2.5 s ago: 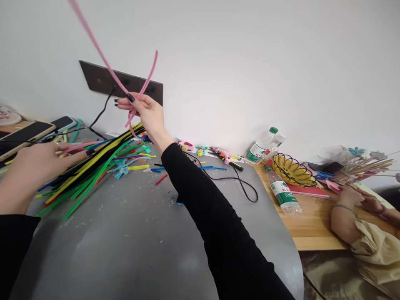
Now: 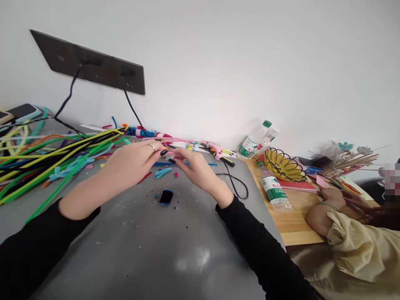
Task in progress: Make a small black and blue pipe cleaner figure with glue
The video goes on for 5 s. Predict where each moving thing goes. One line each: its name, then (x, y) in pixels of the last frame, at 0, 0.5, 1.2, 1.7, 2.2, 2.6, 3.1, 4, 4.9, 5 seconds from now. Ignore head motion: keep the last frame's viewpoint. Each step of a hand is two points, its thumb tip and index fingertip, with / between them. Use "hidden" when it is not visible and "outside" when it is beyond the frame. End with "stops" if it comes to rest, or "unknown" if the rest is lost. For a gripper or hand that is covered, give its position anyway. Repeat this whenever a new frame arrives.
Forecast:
pink pipe cleaners: (169, 151) (174, 147) (176, 149) (179, 131) (177, 137) (177, 142) (181, 143) (181, 148) (203, 151) (203, 151)
left hand: (160, 150)/(163, 153) (153, 144)/(159, 147) (155, 149)/(162, 153) (171, 129)/(168, 138) (169, 141)/(171, 138) (171, 143)/(172, 144) (177, 143)/(175, 144) (175, 146)/(176, 144) (186, 171)/(187, 172) (185, 169)/(188, 171)
right hand: (173, 158)/(167, 156) (193, 154)/(188, 152) (198, 153)/(192, 159) (185, 157)/(184, 163) (188, 155)/(188, 159) (188, 158)/(183, 158) (180, 157)/(173, 171) (172, 169)/(171, 179) (185, 157)/(190, 162) (185, 157)/(190, 162)

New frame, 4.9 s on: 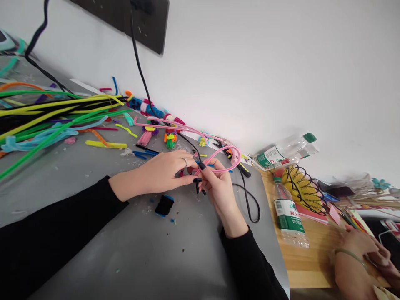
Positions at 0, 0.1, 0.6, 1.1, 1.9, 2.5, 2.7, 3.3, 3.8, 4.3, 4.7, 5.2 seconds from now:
pink pipe cleaners: (224, 156) (224, 156) (226, 159) (224, 157) (216, 159) (217, 166) (218, 168) (217, 162) (217, 160) (219, 162) stops
left hand: (196, 177)/(196, 175) (195, 173)/(197, 174) (190, 164)/(192, 173) (191, 166)/(182, 178) (194, 170)/(184, 181) (196, 177)/(187, 186) (199, 178)/(189, 187) (197, 168)/(184, 178) (197, 162)/(187, 173) (197, 164)/(186, 175) stops
right hand: (201, 161)/(203, 166) (201, 162)/(203, 166) (200, 162)/(203, 162) (204, 161)/(203, 165) (226, 155)/(224, 158) (242, 155)/(243, 155) (239, 155)/(243, 157) (242, 152)/(242, 152) (243, 151)/(241, 152) (245, 150)/(246, 153) (245, 152)/(247, 154) (242, 154)/(248, 158)

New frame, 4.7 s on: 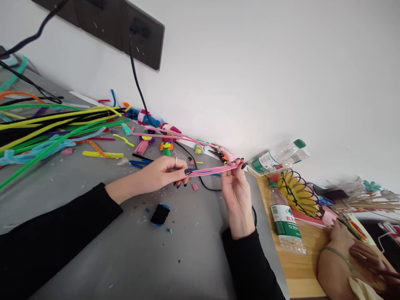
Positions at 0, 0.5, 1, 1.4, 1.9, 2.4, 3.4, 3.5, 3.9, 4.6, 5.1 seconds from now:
pink pipe cleaners: (212, 171) (212, 171) (200, 155) (195, 163) (190, 159) (192, 165) (193, 168) (194, 168) (193, 170) (190, 173) (189, 173)
left hand: (194, 174)/(180, 185) (194, 174)/(181, 184) (179, 149)/(172, 160) (179, 152)/(172, 162) (175, 147)/(168, 158) (180, 158)/(180, 162) (176, 162)/(178, 169) (177, 162)/(179, 170) (180, 168)/(181, 177) (184, 171)/(185, 180) (181, 172)/(179, 182)
right hand: (239, 159)/(240, 161) (236, 161)/(241, 164) (219, 164)/(222, 156) (206, 170)/(197, 167) (207, 169)/(197, 169) (207, 170)/(196, 172) (215, 173)/(200, 170) (214, 171)/(200, 169) (201, 173)/(191, 169) (198, 174)/(188, 173) (196, 175)/(186, 173)

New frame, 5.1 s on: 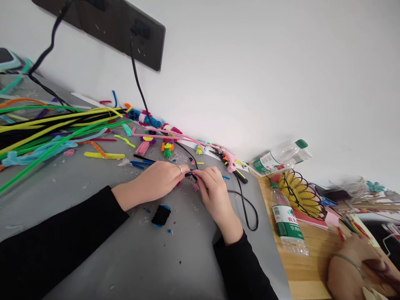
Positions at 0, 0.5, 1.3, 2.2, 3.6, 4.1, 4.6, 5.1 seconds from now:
left hand: (182, 172)/(180, 183) (185, 170)/(177, 182) (187, 172)/(187, 182) (202, 181)/(202, 163) (188, 159)/(188, 165) (190, 161)/(188, 166) (186, 161)/(191, 158) (185, 165)/(178, 176)
right hand: (197, 175)/(187, 173) (198, 176)/(188, 174) (197, 175)/(189, 173) (203, 172)/(197, 179) (192, 178)/(184, 165) (198, 179)/(184, 167) (197, 178)/(184, 170) (199, 179)/(185, 176)

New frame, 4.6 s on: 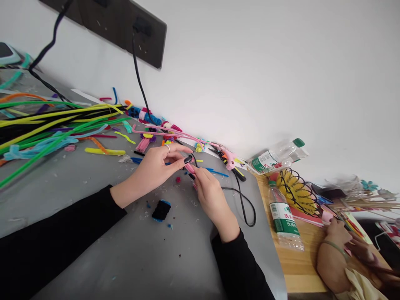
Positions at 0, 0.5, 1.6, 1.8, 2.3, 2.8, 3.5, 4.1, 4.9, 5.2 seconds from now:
left hand: (185, 158)/(191, 156) (185, 161)/(178, 173) (186, 159)/(179, 178) (185, 159)/(180, 177) (186, 157)/(178, 170) (183, 155)/(178, 165) (181, 152)/(172, 169) (187, 165)/(189, 173) (186, 171)/(190, 174) (187, 169)/(189, 173)
right hand: (197, 175)/(183, 167) (198, 175)/(185, 173) (198, 172)/(185, 170) (198, 172)/(185, 169) (197, 171)/(188, 168) (197, 171)/(188, 170) (198, 171)/(190, 167) (197, 171)/(191, 169) (198, 171)/(201, 171) (201, 170)/(202, 172)

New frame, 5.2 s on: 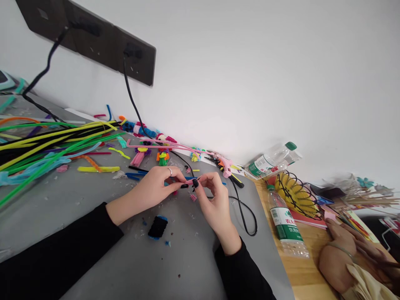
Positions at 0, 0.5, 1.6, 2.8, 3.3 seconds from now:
pink pipe cleaners: (191, 182) (183, 175) (194, 191) (188, 173) (182, 169)
left hand: (182, 181)/(186, 184) (179, 169)/(178, 172) (186, 180)/(192, 178) (178, 171)/(184, 177) (175, 167)/(179, 170)
right hand: (196, 181)/(198, 183) (196, 189)/(194, 191) (193, 179)/(194, 185) (191, 183)/(182, 182) (185, 181)/(187, 186)

